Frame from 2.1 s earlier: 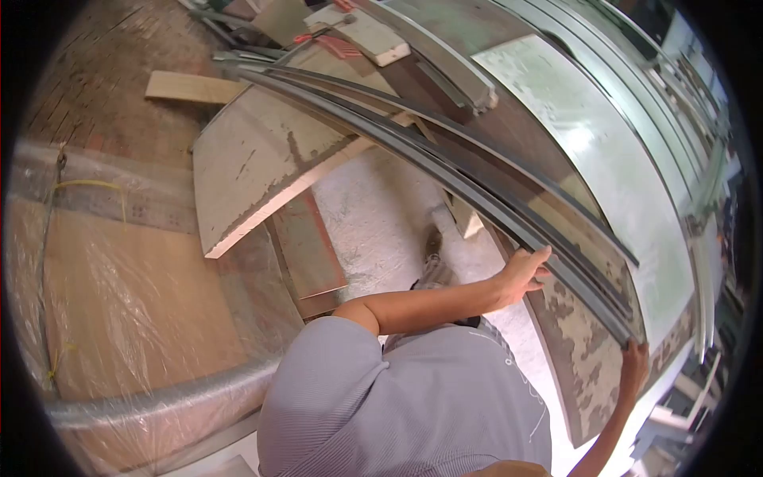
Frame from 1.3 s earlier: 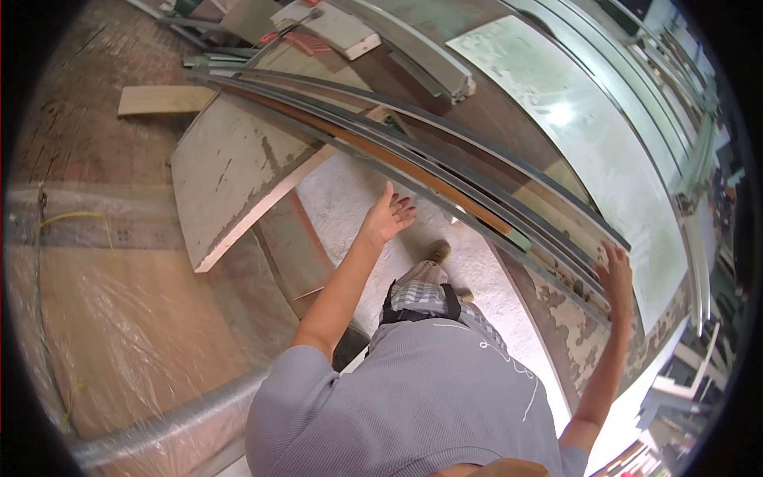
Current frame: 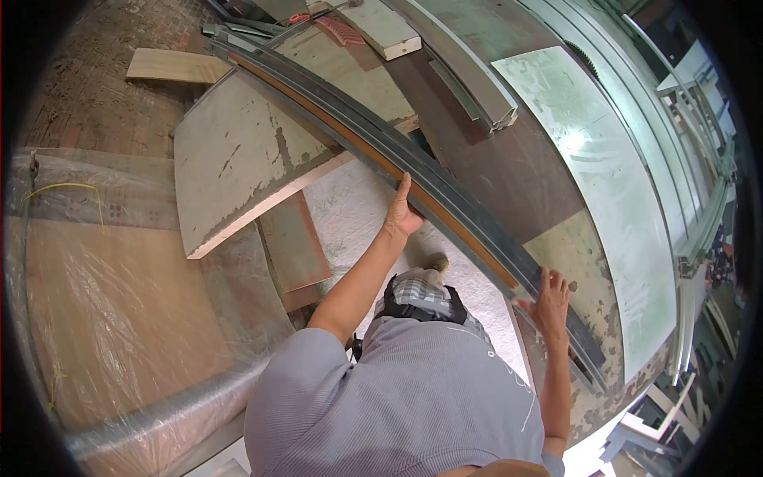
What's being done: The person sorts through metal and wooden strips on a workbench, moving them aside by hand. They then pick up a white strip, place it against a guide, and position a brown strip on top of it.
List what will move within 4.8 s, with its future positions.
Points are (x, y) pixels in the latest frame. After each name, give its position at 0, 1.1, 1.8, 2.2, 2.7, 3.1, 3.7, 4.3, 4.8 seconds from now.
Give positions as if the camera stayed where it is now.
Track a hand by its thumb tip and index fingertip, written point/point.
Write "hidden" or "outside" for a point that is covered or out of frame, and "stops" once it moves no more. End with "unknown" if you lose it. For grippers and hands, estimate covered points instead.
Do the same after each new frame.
brown wood-grain strip with green back: (391, 168) (425, 184) (397, 162) (395, 159) (404, 168) (410, 198) (436, 224) (498, 223) (503, 219)
long thin dark grey strip: (415, 203) (434, 205) (411, 206) (404, 203) (476, 269) stops
bundle of dark grey strips: (439, 181) (489, 214) stops
left hand: (407, 174)/(421, 173) (406, 176)/(410, 184) (394, 186)/(401, 192) (381, 160)/(379, 167) (384, 149)/(404, 157) (420, 206)/(435, 206) (474, 277)/(480, 272) (522, 277)/(521, 275) (530, 258)/(522, 265)
right hand: (518, 302)/(544, 267) (508, 287)/(526, 263) (509, 271)/(515, 255) (508, 272)/(514, 256) (531, 297)/(538, 280) (547, 356)/(552, 334) (544, 409)/(547, 392) (539, 416)/(541, 405) (544, 411)/(545, 397)

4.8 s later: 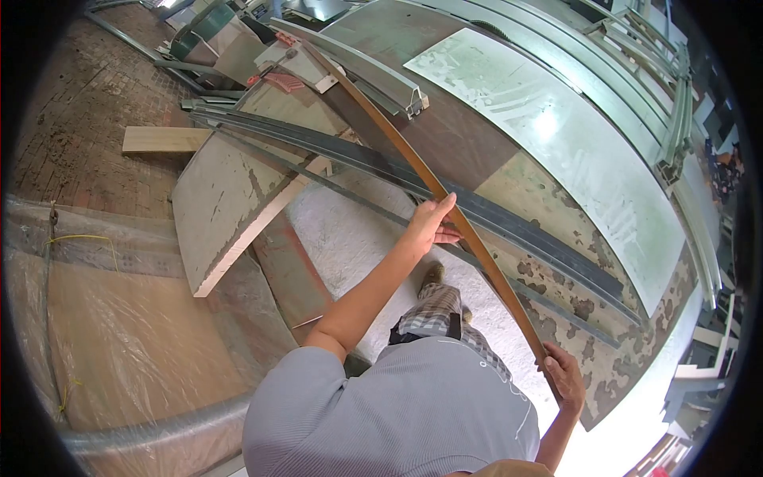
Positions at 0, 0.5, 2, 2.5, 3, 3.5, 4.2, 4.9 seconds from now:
brown wood-grain strip with green back: (429, 179) (451, 183) (444, 135) (433, 125) (426, 121) (407, 107) (401, 106) (387, 93)
left hand: (451, 195)/(456, 210) (446, 161)/(447, 176) (438, 133)/(419, 104) (423, 121)/(405, 103) (412, 112)/(393, 96) (395, 100)/(379, 85) (368, 80)/(354, 70) (375, 92)/(363, 73)
right hand: (544, 362)/(543, 348) (559, 364)/(569, 345) (579, 290)/(584, 275) (570, 271)/(574, 253) (559, 255)/(562, 238) (537, 232)/(540, 214) (497, 190)/(501, 174) (486, 180)/(490, 164)

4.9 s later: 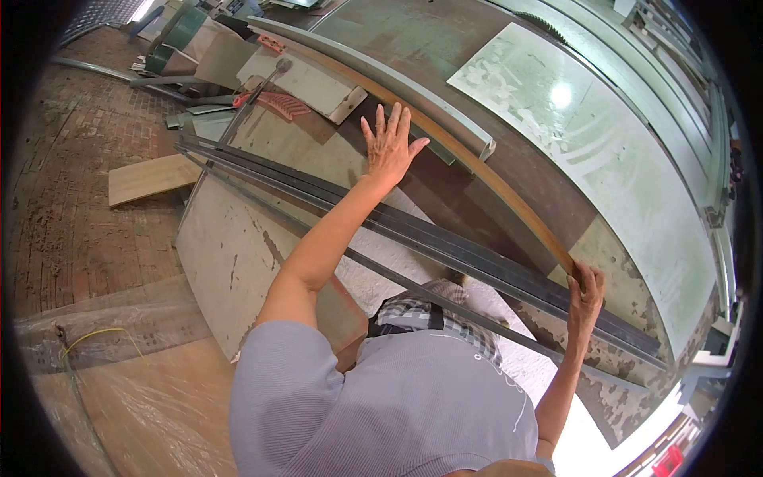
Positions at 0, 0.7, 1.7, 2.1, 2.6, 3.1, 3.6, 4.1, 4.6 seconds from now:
brown wood-grain strip with green back: (435, 131) (414, 120) (398, 107) (391, 100) (381, 87) (368, 79) (357, 71) (343, 65) (370, 69)
left hand: (425, 140)/(404, 108) (386, 102)/(364, 82) (403, 100)/(378, 85) unknown
right hand: (571, 280)/(578, 263) (532, 231)/(538, 211) (500, 196)/(506, 176) (489, 185)/(490, 163) (465, 168)/(461, 145) (445, 144)/(439, 124) (421, 125)/(417, 108) (397, 105)/(394, 94) (430, 126)/(433, 112)

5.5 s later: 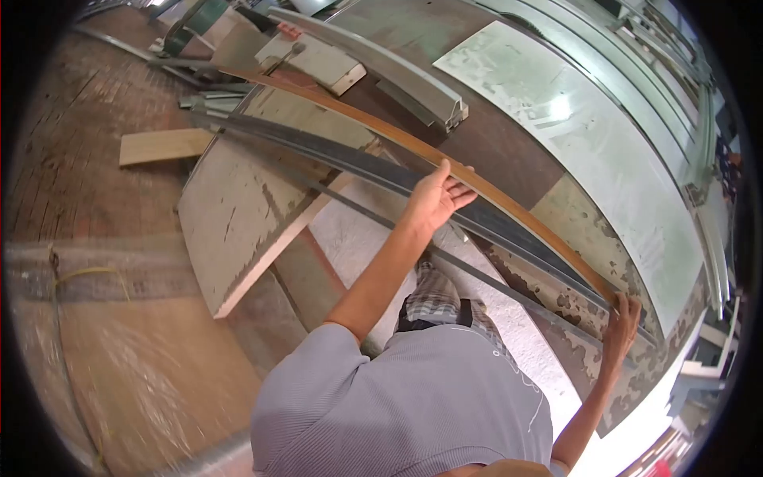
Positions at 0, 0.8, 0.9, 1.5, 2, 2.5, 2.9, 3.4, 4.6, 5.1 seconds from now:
brown wood-grain strip with green back: (427, 153) (448, 174) (450, 176) (462, 146) stops
long thin dark grey strip: (415, 238) (415, 238) (415, 238) (404, 239) (391, 234) (381, 238) (420, 280) (542, 371) (597, 362) (612, 355)
left hand: (441, 159)/(459, 164) (450, 183)/(460, 187) (446, 192)/(457, 194) (361, 206)/(363, 208) (342, 198)/(352, 203) (325, 200)/(333, 198) (339, 225)/(349, 221) (494, 326)/(497, 314) (583, 310)/(573, 302) (584, 298)/(580, 287)
right hand: (615, 310)/(620, 292) (621, 280)/(622, 267) (619, 279)/(620, 264) (574, 338)/(584, 315) (569, 338)/(574, 322) (568, 353)/(575, 339) (586, 377)/(593, 365) (609, 433)/(617, 424) (619, 447)/(627, 440) (637, 441)/(644, 437)

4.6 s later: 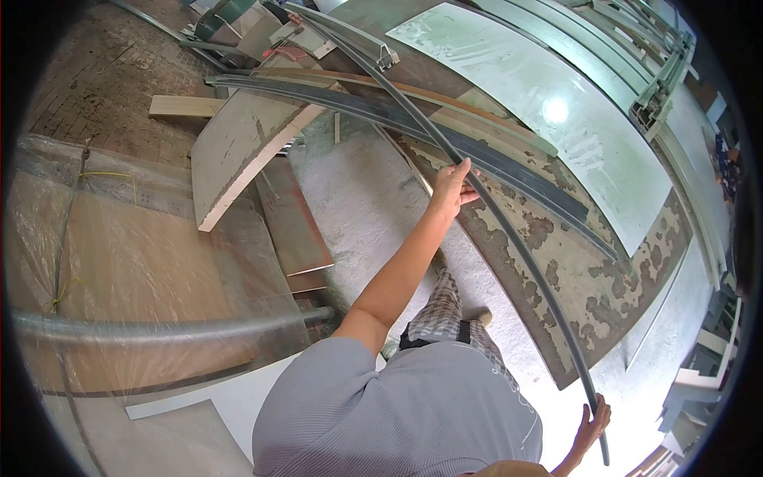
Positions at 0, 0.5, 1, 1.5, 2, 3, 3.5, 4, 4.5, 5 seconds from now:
long thin dark grey strip: (484, 194) (499, 184) (497, 173) (504, 164) (499, 149) (459, 104) (434, 86) (428, 91) (402, 66) (422, 82)
left hand: (469, 159)/(469, 166) (473, 153)/(477, 154) (453, 144)/(447, 116) (465, 136)/(455, 111) (456, 123)/(446, 101) (417, 86)/(407, 70) (396, 74)/(387, 59) unknown
right hand: (589, 407)/(600, 397) (614, 400)/(624, 394) (619, 394)/(629, 388) (625, 380)/(634, 373) (639, 350)/(647, 341) (632, 282)/(639, 272) (616, 252)/(621, 239) (593, 227)/(598, 212) (562, 202)/(567, 186) (550, 205)/(559, 190)

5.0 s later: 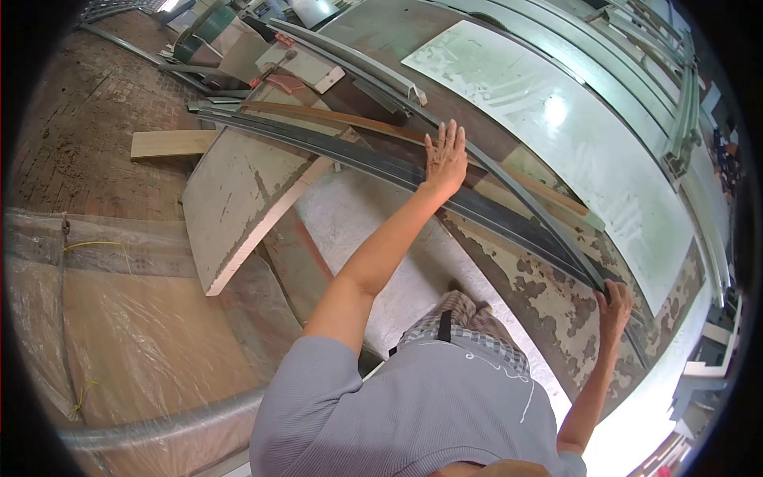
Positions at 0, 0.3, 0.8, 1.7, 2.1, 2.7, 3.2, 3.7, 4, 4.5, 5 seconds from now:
long thin dark grey strip: (479, 156) (489, 168) (473, 154) (460, 140) (449, 131) (431, 118) (412, 103) (396, 94) (387, 88) (375, 80) (367, 74)
left hand: (464, 154)/(459, 127) (464, 156)/(459, 132) (462, 154)/(457, 131) (436, 130)/(430, 109) (413, 115)/(409, 97) (397, 104)/(390, 90) (378, 92)/(371, 79) (363, 82)/(357, 70) (356, 78)/(350, 66) (344, 70)/(340, 60) (339, 67)/(335, 56)
right hand: (599, 295)/(609, 282) (597, 304)/(609, 285) (628, 354)/(639, 340) (630, 330)/(635, 319) (613, 308)/(618, 294) (595, 288)/(602, 275) (580, 257)/(586, 244) (557, 238)/(561, 222) (543, 224)/(548, 207) (519, 201)/(523, 186) (502, 184)/(505, 167)

